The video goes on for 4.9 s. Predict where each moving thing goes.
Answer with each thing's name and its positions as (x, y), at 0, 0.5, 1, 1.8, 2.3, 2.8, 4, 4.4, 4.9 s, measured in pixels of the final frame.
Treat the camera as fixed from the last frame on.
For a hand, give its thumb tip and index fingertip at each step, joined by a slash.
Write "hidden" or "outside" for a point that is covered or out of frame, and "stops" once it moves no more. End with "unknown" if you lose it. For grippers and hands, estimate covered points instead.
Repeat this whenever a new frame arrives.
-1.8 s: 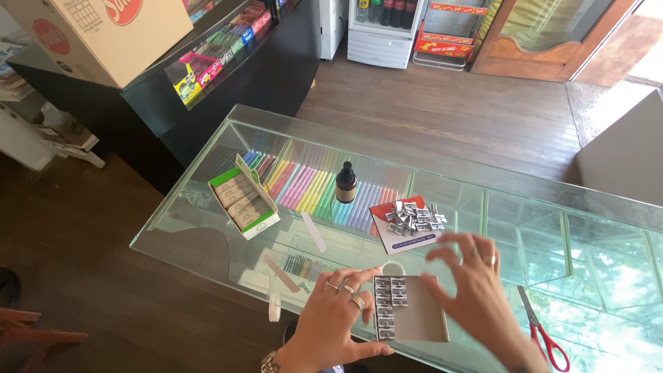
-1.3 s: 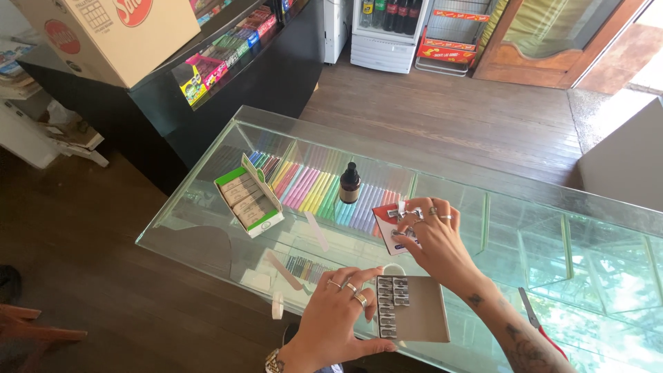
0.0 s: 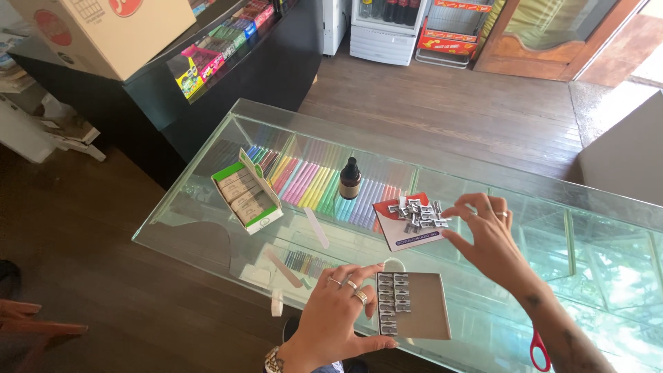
metal pencil sharpener: (441, 223) (421, 298) (404, 315) stops
metal pencil sharpener: (446, 215) (446, 215) (446, 215) (456, 232) (405, 328) stops
right hand: (443, 233)/(442, 218) (422, 302)/(422, 294) (405, 327)/(414, 316) (456, 237)/(456, 231) (413, 340)/(411, 320) (408, 356)/(410, 325) (383, 342)/(423, 292) (447, 279)/(448, 248) (442, 202)/(444, 200)

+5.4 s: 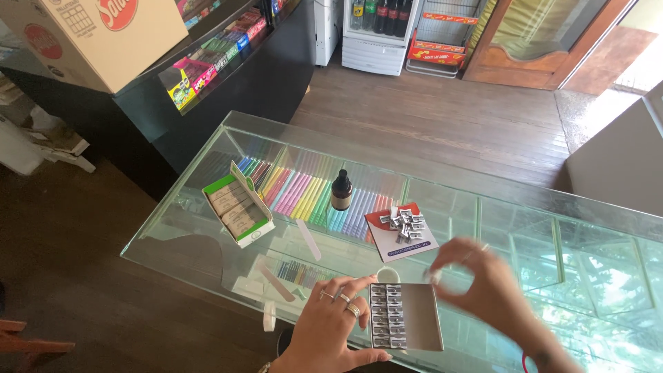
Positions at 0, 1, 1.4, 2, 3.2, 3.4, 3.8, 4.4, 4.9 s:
metal pencil sharpener: (429, 276) (409, 289) stops
metal pencil sharpener: hidden (420, 238) (423, 242) (412, 300) stops
metal pencil sharpener: hidden hidden hidden hidden (419, 231) (424, 238) (417, 316) (411, 308) (411, 307)
right hand: (436, 284)/(431, 278) (424, 247)/(417, 232) (424, 248)/(427, 242) (413, 308)/(416, 300) (420, 235)/(418, 228) (425, 246)/(425, 236) (411, 324)/(423, 322) (412, 314)/(422, 305) (409, 241)/(415, 230)

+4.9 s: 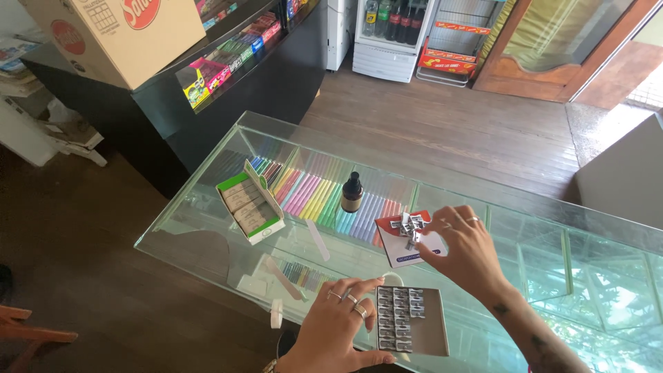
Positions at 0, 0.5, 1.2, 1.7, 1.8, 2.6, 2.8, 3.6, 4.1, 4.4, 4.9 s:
metal pencil sharpener: (414, 239) (424, 245) (423, 334) (419, 322) stops
metal pencil sharpener: (429, 226) (429, 226) (429, 226) (429, 226) (429, 226) (425, 230) (432, 249) (421, 332) stops
metal pencil sharpener: hidden hidden hidden hidden hidden hidden hidden (416, 222) (416, 222) (415, 224) (427, 242)
right hand: (417, 245)/(424, 235) (428, 250)/(423, 238) (422, 341)/(424, 333) (421, 326)/(424, 326) (421, 329)/(424, 325) (426, 234)/(424, 225) (435, 256)/(430, 245) (423, 343)/(432, 334) (430, 290)/(433, 276) (416, 234)/(419, 225) (429, 245)/(429, 237)

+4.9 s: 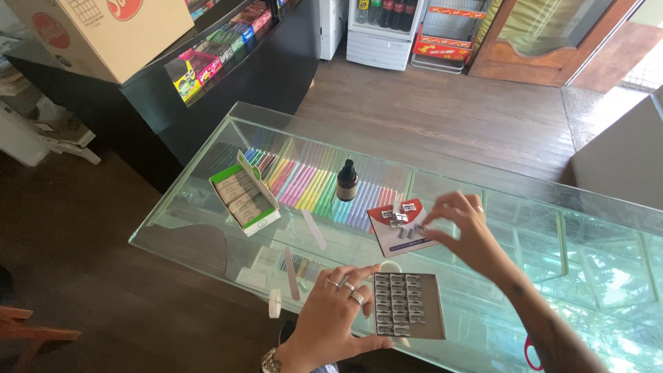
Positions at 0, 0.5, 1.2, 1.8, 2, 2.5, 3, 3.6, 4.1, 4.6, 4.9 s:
metal pencil sharpener: (421, 230) (423, 330) stops
metal pencil sharpener: hidden hidden hidden (404, 219) (405, 220) (432, 246) (431, 283) stops
metal pencil sharpener: (409, 207) (409, 207) (409, 207) (409, 207) (409, 207) (409, 207) (409, 207) (409, 207) (409, 207) (411, 208) (432, 229)
right hand: (423, 233)/(423, 225) (425, 339)/(428, 328) (429, 344)/(424, 333) (415, 230)/(407, 214) (407, 225)/(403, 216) (438, 256)/(437, 244) (432, 290)/(433, 284) (432, 315)/(430, 280) (427, 319)/(434, 270) (409, 210)/(410, 206) (432, 233)/(431, 224)

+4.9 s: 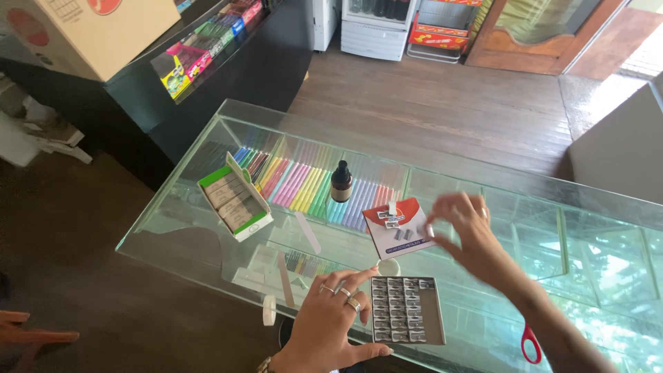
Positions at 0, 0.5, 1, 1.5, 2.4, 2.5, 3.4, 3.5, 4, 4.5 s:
metal pencil sharpener: (428, 231) (430, 295) stops
metal pencil sharpener: (392, 225) (392, 225) (392, 225) (392, 225) (438, 327) (435, 328) (431, 337) stops
right hand: (427, 235)/(426, 225) (428, 303)/(429, 290) (434, 329)/(432, 293) (413, 246)/(406, 236) (441, 336)/(438, 320) (436, 336)/(434, 323) (449, 363)/(432, 331) (450, 360)/(431, 333) (435, 295)/(423, 268) (398, 207)/(394, 205)

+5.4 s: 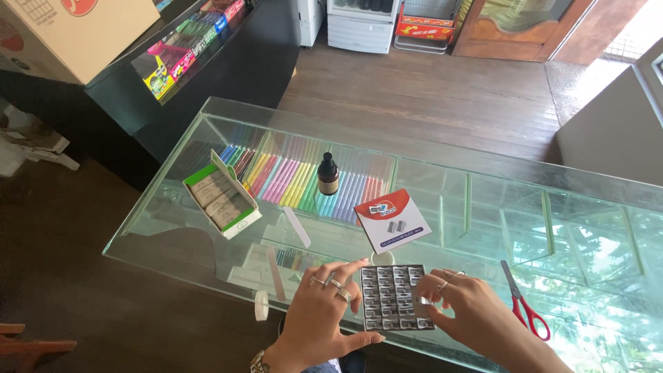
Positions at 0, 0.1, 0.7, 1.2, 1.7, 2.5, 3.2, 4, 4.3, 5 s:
metal pencil sharpener: (376, 209) (376, 209) (376, 209) (376, 209) (376, 209) (383, 211) (419, 310) (420, 310) (421, 310) (418, 304)
right hand: (418, 305)/(420, 304) (419, 299)/(421, 299) (415, 306)/(408, 292) (421, 306)/(417, 298) (421, 301)/(422, 294) (382, 217)/(385, 217) (421, 311)/(427, 305) (424, 323)/(414, 314) (424, 331)/(414, 318) (432, 330)/(425, 322)

